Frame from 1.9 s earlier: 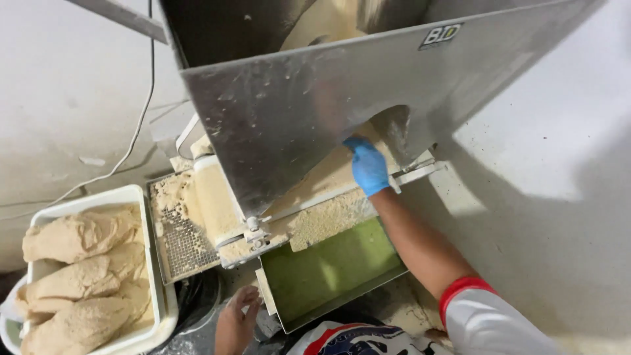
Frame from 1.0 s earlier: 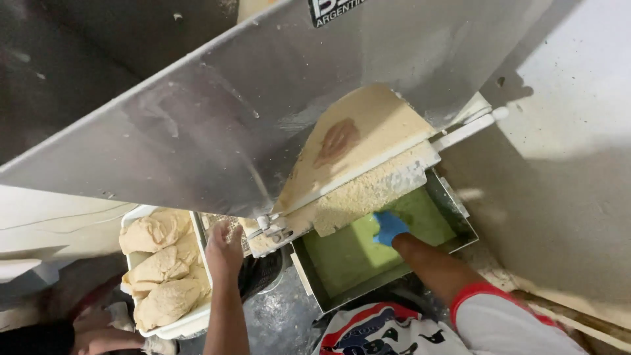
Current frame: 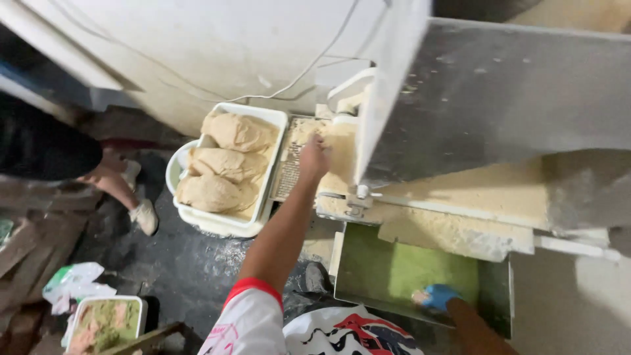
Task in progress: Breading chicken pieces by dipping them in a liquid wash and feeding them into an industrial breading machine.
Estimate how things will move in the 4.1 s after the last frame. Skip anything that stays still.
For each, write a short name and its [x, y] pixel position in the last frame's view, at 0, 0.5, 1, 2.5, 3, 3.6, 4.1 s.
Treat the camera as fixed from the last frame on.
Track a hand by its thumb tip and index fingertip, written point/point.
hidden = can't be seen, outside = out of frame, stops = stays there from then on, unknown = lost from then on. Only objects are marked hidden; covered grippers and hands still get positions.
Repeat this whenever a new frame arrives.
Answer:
breaded chicken fillet: [335, 153] [336, 138] [265, 119] hidden hidden hidden hidden
flat chicken fillet: hidden hidden hidden [330, 151] [306, 151] [373, 246] hidden
small chicken fillet: [421, 296] [426, 302] hidden [439, 279] [449, 289] [439, 282] [453, 276]
left hand: [330, 148]/[323, 142] [329, 125]/[326, 121] [251, 109]/[251, 102] [314, 145]/[311, 136] [279, 145]/[281, 133] [370, 238]/[370, 223] [442, 175]/[434, 164]
right hand: [416, 306]/[425, 300] [419, 299]/[433, 306] [437, 313]/[440, 314] [447, 276]/[454, 275] [463, 274]/[465, 278] [456, 280]/[452, 280] [469, 282]/[466, 280]

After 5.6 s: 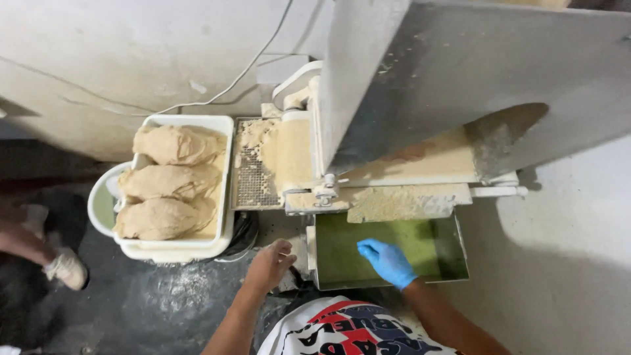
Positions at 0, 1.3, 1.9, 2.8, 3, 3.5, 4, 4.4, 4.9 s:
flat chicken fillet: hidden [286, 154] [272, 128] hidden hidden hidden hidden hidden hidden
small chicken fillet: [406, 155] hidden hidden hidden hidden [266, 145] [262, 121] [259, 145] [365, 218]
small chicken fillet: hidden hidden [370, 267] [368, 280] [362, 281] [374, 273] [381, 273] [389, 262] [405, 260]
left hand: [295, 257]/[290, 250] [291, 154]/[282, 151] [264, 129]/[261, 126] [223, 164]/[214, 154] [273, 154]/[271, 156] [261, 141]/[260, 143] [251, 111]/[249, 104] [247, 131]/[244, 128] [352, 201]/[346, 196]
right hand: [362, 249]/[360, 245] [356, 246]/[358, 246] [376, 272]/[380, 273] [369, 283]/[373, 282] [352, 281]/[367, 284] [378, 265]/[377, 266] [389, 277]/[395, 277] [393, 265]/[397, 252] [410, 256]/[403, 254]

